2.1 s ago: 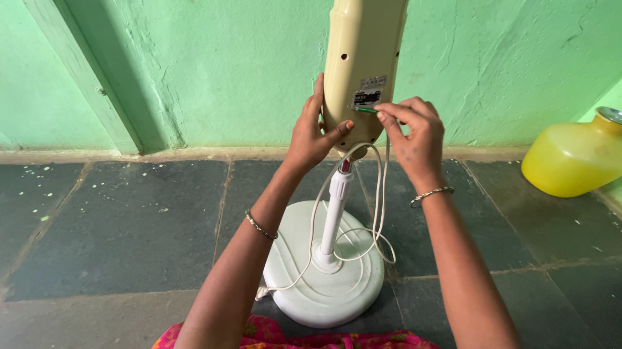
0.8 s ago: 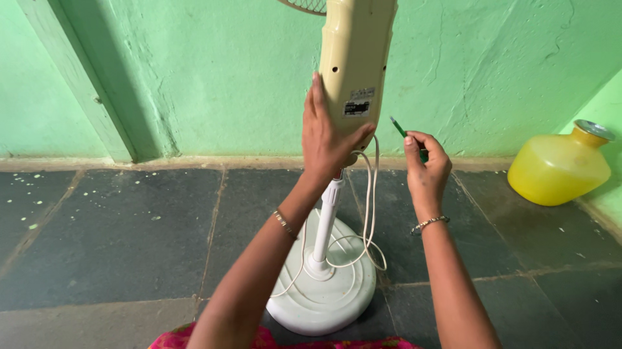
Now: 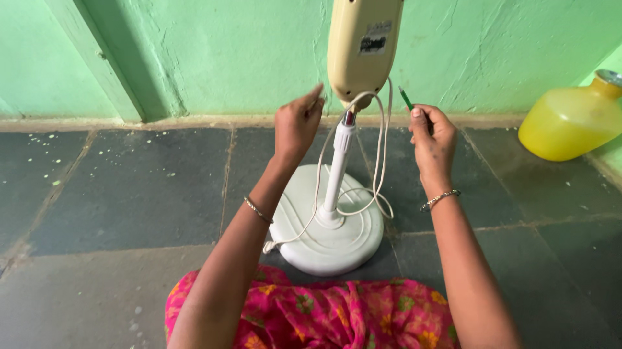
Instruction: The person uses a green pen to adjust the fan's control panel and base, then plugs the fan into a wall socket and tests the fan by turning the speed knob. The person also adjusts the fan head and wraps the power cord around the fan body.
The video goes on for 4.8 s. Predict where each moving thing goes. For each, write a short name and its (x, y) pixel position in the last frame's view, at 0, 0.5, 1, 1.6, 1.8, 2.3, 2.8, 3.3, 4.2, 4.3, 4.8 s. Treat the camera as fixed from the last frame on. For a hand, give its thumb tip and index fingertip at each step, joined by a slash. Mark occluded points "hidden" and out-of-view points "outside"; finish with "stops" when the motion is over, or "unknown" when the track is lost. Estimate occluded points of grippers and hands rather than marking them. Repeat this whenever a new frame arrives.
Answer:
green pen: (410, 105) (371, 159) (339, 202) (354, 200) (365, 199) (369, 182) (455, 145) (444, 122) (465, 99) (471, 104) (510, 127)
white power cord with plug: (378, 145) (327, 147) (325, 162) (326, 155) (339, 157) (337, 177) (366, 140) (370, 111) (407, 122) (418, 126) (509, 133)
left hand: (320, 103)/(319, 85) (327, 176)/(329, 171) (317, 228)/(314, 227) (301, 202)/(307, 198) (310, 178)/(314, 173) (335, 175)/(333, 168) (303, 155)/(300, 155) (294, 108)/(311, 123) (351, 147)/(361, 147) (367, 150)/(375, 151) (486, 143)/(491, 146)
right hand: (415, 110)/(408, 110) (362, 162)/(363, 166) (328, 205)/(332, 211) (341, 201)/(344, 208) (350, 191)/(352, 195) (353, 175)/(360, 168) (428, 136)/(436, 138) (418, 123)/(431, 124) (448, 104)/(460, 98) (459, 109)/(468, 103) (505, 134)/(506, 116)

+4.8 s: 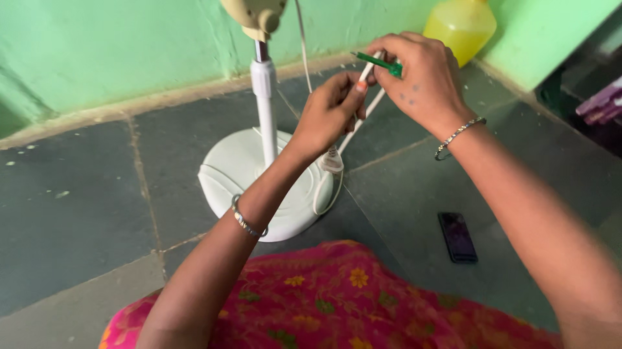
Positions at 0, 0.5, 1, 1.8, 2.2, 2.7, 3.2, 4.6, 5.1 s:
green pen: (379, 63) (396, 79) (398, 95) outside hidden hidden hidden hidden hidden
white power cord with plug: (367, 72) (348, 66) (329, 103) outside hidden hidden hidden hidden hidden
left hand: (361, 85)/(370, 86) (381, 78)/(385, 78) (359, 107)/(364, 108) outside unknown
right hand: (377, 71)/(373, 52) (389, 80)/(389, 75) (389, 94)/(385, 99) outside unknown

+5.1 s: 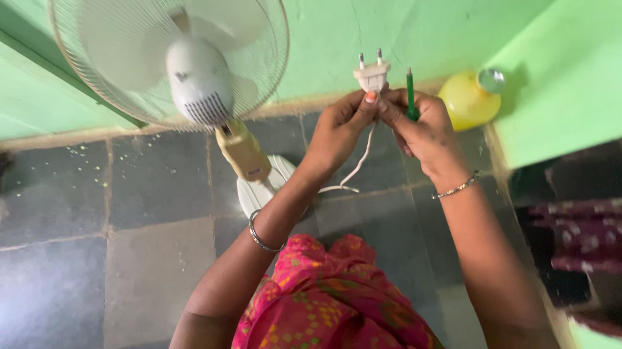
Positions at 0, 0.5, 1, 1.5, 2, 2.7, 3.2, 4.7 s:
green pen: (411, 97) outside outside outside outside (241, 80) (218, 95) outside
white and cream pedestal fan: (233, 141) (233, 141) (233, 141) (233, 141) (233, 141) (214, 141) (213, 136) (228, 70)
white power cord with plug: (368, 145) (351, 66) (344, 37) (297, 15) (253, 22) (188, 84) (178, 101) outside
left hand: (372, 96)/(387, 93) (344, 12)/(356, 24) (321, 13)/(312, 5) (296, 35)/(302, 42) (237, 52)/(241, 73) (164, 110)/(163, 119) (173, 112)/(165, 122) outside
right hand: (381, 103)/(377, 110) (355, 10)/(350, 25) outside/(327, 11) outside outside (233, 91)/(228, 92) (206, 108)/(204, 96) outside

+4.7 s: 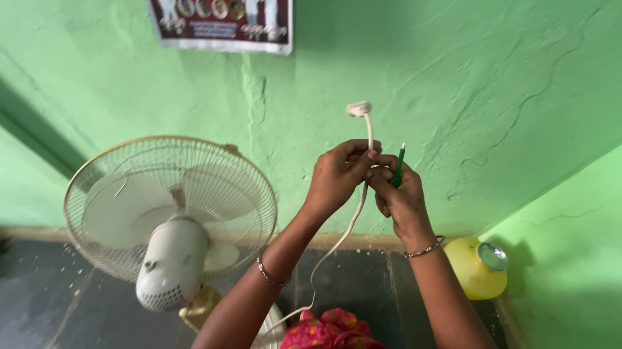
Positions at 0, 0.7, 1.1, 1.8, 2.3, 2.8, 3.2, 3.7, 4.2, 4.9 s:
green pen: (399, 166) (546, 13) outside outside outside outside outside outside outside outside
white power cord with plug: (360, 207) (412, 103) (429, 31) outside outside outside outside outside outside outside
left hand: (374, 152)/(375, 145) (462, 8)/outside outside outside outside outside outside outside outside outside
right hand: (370, 174)/(368, 162) (538, 27)/outside outside outside outside outside outside outside outside outside

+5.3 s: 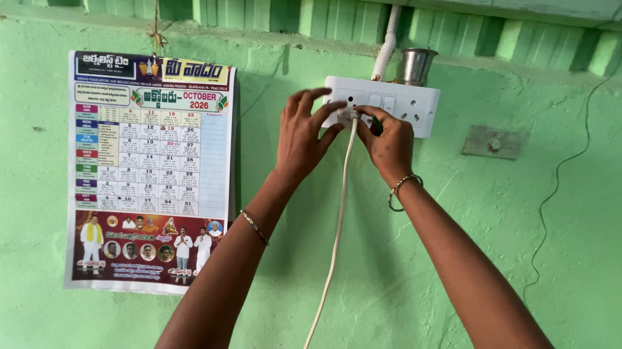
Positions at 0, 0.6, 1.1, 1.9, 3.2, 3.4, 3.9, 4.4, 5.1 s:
green pen: (376, 126) (374, 120) (380, 133) (373, 119) (388, 143) (390, 155) (377, 175) (375, 162) (392, 166)
white power cord with plug: (339, 228) (338, 205) (340, 206) (337, 222) (327, 268) stops
left hand: (341, 128)/(341, 105) (349, 113)/(345, 103) (348, 124)/(347, 113) (355, 122)/(345, 109) (337, 132)/(341, 102) (331, 140)/(334, 109) (309, 155)/(310, 123) (304, 156)/(304, 126) (307, 166)/(310, 135)
right hand: (353, 120)/(359, 109) (355, 115)/(358, 102) (362, 128)/(362, 112) (356, 120)/(361, 107) (380, 146)/(384, 130) (388, 159)/(391, 135) (375, 175)/(384, 130) (376, 160)/(387, 114) (394, 171)/(394, 127)

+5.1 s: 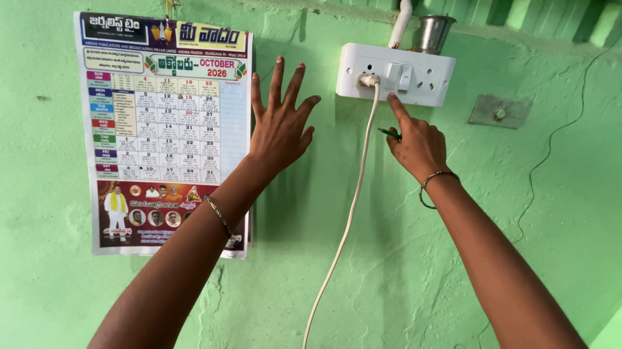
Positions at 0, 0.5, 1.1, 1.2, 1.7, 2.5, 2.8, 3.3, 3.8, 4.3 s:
green pen: (390, 134) (401, 159) (388, 222) (383, 235) (330, 345) outside outside outside outside outside
left hand: (311, 133)/(315, 102) (299, 165)/(305, 137) (299, 221)/(308, 191) (296, 229)/(305, 199) (196, 344)/(200, 296) outside outside outside outside outside
right hand: (391, 138)/(393, 96) (403, 164)/(404, 141) (408, 228)/(395, 219) (404, 240)/(391, 233) (349, 347)/(330, 342) outside outside outside outside outside

